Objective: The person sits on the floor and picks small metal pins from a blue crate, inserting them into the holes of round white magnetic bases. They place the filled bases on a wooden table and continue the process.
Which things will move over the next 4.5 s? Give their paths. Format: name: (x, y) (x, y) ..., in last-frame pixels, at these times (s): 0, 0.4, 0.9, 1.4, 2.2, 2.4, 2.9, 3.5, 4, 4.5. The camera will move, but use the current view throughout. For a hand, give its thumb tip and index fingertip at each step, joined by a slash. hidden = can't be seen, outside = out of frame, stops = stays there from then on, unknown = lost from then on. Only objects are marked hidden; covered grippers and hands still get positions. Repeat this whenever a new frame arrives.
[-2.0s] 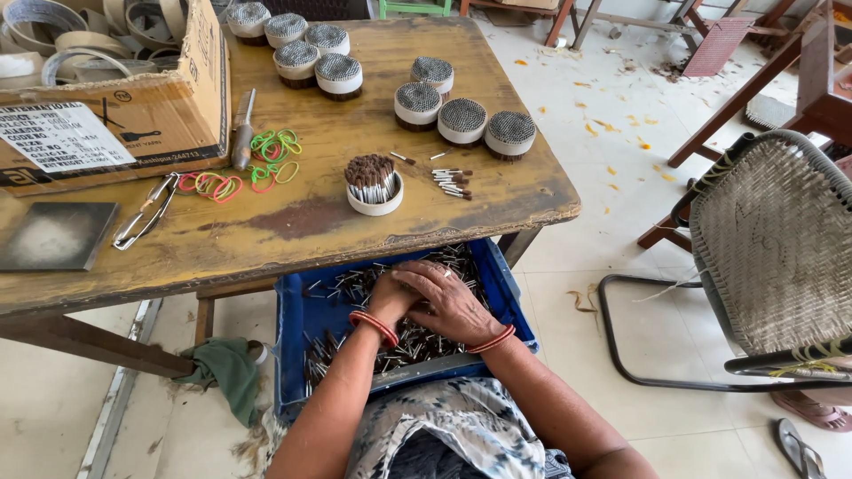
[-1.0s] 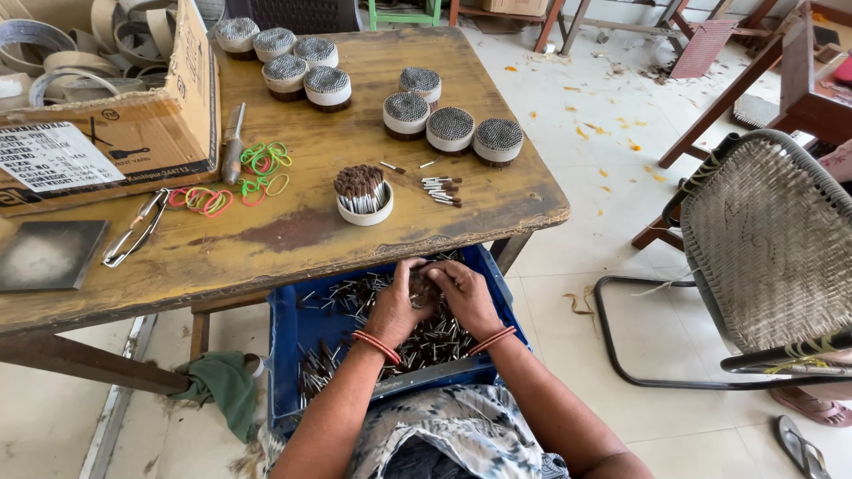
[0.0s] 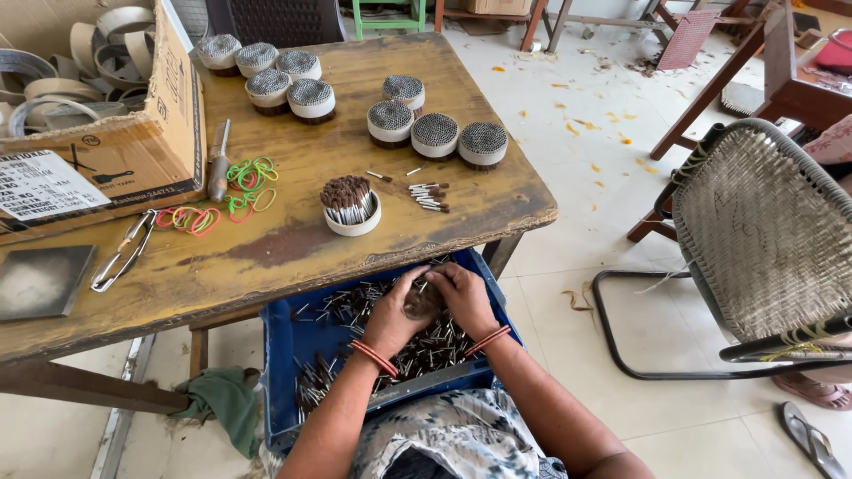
bunch of metal pins with brown bristles: (422, 298) (383, 287) (395, 288) (390, 287) (395, 285) (396, 286) (392, 284) (400, 306) (406, 289) (387, 273)
left hand: (433, 314)/(425, 272) (397, 283)/(396, 274) (415, 294)/(408, 274) (409, 288)/(405, 277) (402, 296)/(394, 273) (398, 293)/(390, 270) (409, 291)/(400, 281) (424, 315)/(427, 293) (424, 304)/(418, 280) (411, 289)/(410, 263)
right hand: (430, 277)/(431, 274) (419, 296)/(414, 283) (414, 294)/(408, 276) (414, 299)/(417, 288) (397, 307)/(392, 294) (398, 316)/(390, 304) (402, 319)/(396, 307) (401, 335)/(384, 284) (409, 332)/(397, 261) (398, 320)/(384, 246)

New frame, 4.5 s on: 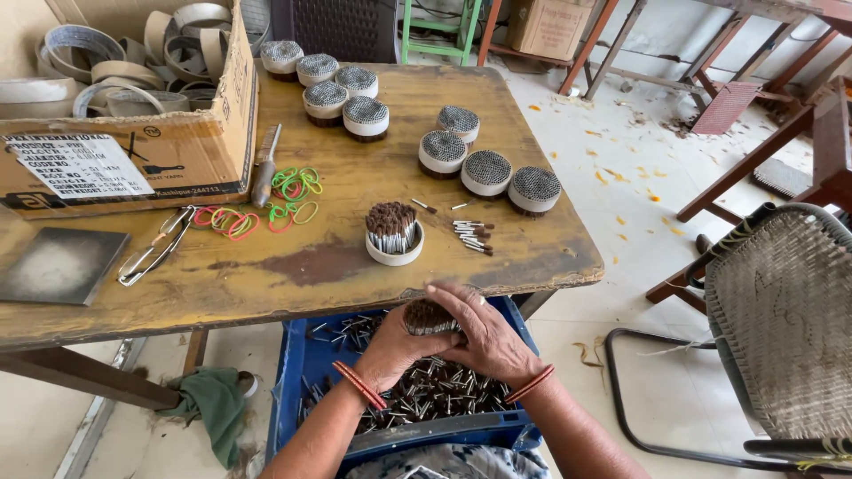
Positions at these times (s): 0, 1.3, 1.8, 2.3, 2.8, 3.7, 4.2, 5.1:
bunch of metal pins with brown bristles: (429, 318) (375, 234) (395, 230) hidden hidden hidden hidden hidden
bunch of metal pins with brown bristles: hidden hidden hidden hidden hidden (425, 335) (426, 326) (439, 353)
left hand: (451, 339)/(452, 310) (401, 270)/(339, 192) (406, 278)/(354, 211) (429, 356)/(420, 323) (429, 381)/(412, 337) (420, 352)/(408, 354) (444, 334)/(439, 334) (444, 377)/(430, 320)
right hand: (434, 371)/(432, 292) (382, 244)/(372, 237) (406, 223)/(409, 215) (430, 459)/(442, 428) (442, 437)/(432, 412) (436, 368)/(443, 359) (448, 346)/(450, 323) (435, 371)/(434, 330)

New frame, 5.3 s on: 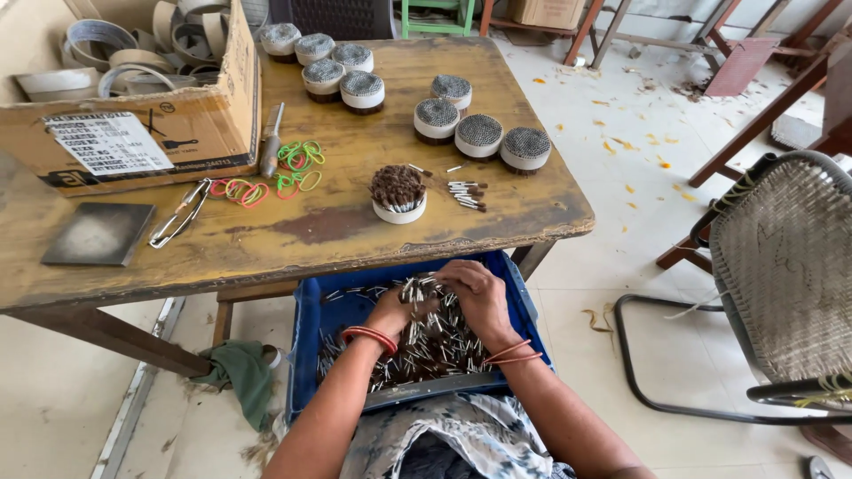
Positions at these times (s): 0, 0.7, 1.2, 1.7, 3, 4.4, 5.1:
bunch of metal pins with brown bristles: (419, 293) (411, 289) (417, 290) (415, 288) (420, 288) (404, 287) (402, 287)
left hand: (435, 305)/(431, 292) (432, 305)/(425, 295) (423, 304)/(409, 272) (428, 305)/(420, 291) (431, 304)/(424, 274) (423, 297)/(419, 283) (400, 268)/(405, 268)
right hand: (444, 289)/(435, 279) (424, 301)/(416, 290) (414, 303)/(415, 264) (427, 302)/(417, 295) (424, 295)/(423, 262) (423, 302)/(411, 292) (424, 308)/(415, 294)

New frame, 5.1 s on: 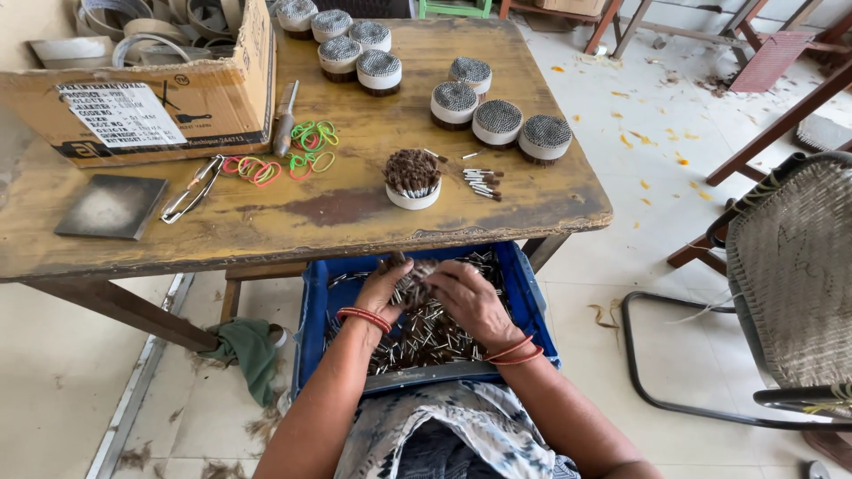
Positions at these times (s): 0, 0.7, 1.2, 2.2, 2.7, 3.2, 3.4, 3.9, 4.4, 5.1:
left hand: (408, 258)/(413, 258) (433, 293)/(427, 276) (423, 271)/(424, 267) (433, 292)/(432, 280) (427, 275)/(427, 270) (430, 284)/(433, 280) (432, 292)/(431, 279) (423, 263)/(428, 262) (427, 285)/(422, 271) (434, 285)/(436, 274)
right hand: (432, 299)/(423, 285) (422, 303)/(423, 257) (422, 301)/(421, 282) (431, 290)/(423, 279) (432, 289)/(425, 272) (422, 300)/(419, 274) (431, 289)/(425, 275) (448, 283)/(443, 268) (425, 292)/(417, 277) (430, 291)/(424, 279)

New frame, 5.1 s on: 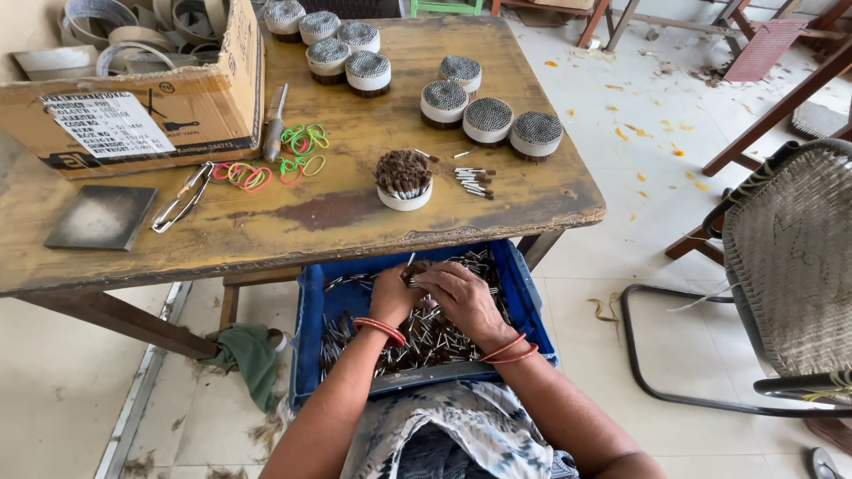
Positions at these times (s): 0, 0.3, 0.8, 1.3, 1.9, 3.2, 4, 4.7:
bunch of metal pins with brown bristles: (413, 274) (411, 269) (411, 271) (409, 269) (416, 281) (406, 270) (415, 273) (435, 286)
left hand: (431, 283)/(433, 272) (424, 268)/(430, 264) (435, 288)/(427, 276) (423, 269)/(425, 264) (430, 287)/(433, 278) (422, 269)/(424, 264) (434, 293)/(433, 265) (444, 306)/(441, 246)
right hand: (427, 289)/(421, 277) (438, 282)/(436, 272) (434, 283)/(430, 268) (430, 290)/(431, 278) (423, 291)/(417, 273) (422, 296)/(422, 279) (432, 284)/(425, 269) (440, 275)/(438, 268)

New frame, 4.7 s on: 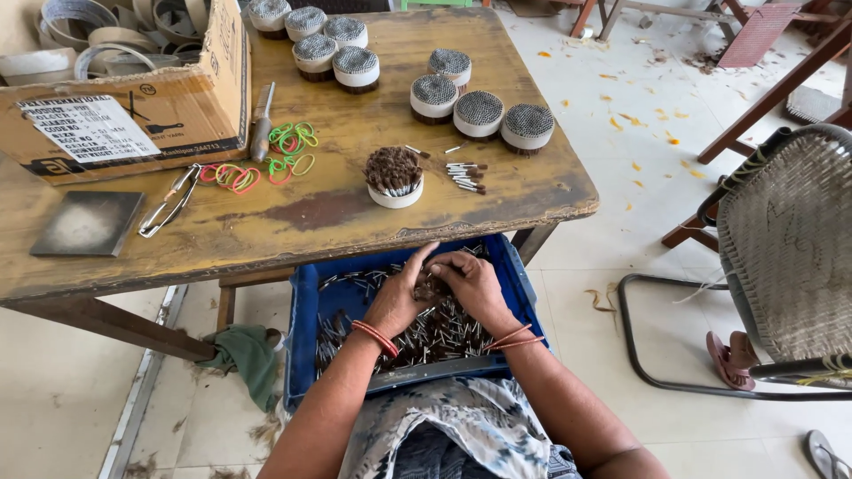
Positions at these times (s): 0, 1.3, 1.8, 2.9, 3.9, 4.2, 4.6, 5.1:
bunch of metal pins with brown bristles: (429, 283) (401, 274) (404, 273) (410, 281) (423, 282) (412, 274) (418, 285) (410, 291)
left hand: (439, 303)/(434, 243) (417, 269)/(420, 267) (416, 267)/(420, 261) (423, 292)/(421, 269) (436, 296)/(428, 244) (425, 272)/(427, 262) (438, 294)/(445, 277) (431, 296)/(438, 275)
right hand: (434, 273)/(431, 265) (422, 293)/(419, 281) (430, 276)/(432, 265) (403, 311)/(400, 265) (427, 274)/(427, 265) (445, 262)/(445, 256) (417, 282)/(415, 260) (404, 321)/(403, 257)

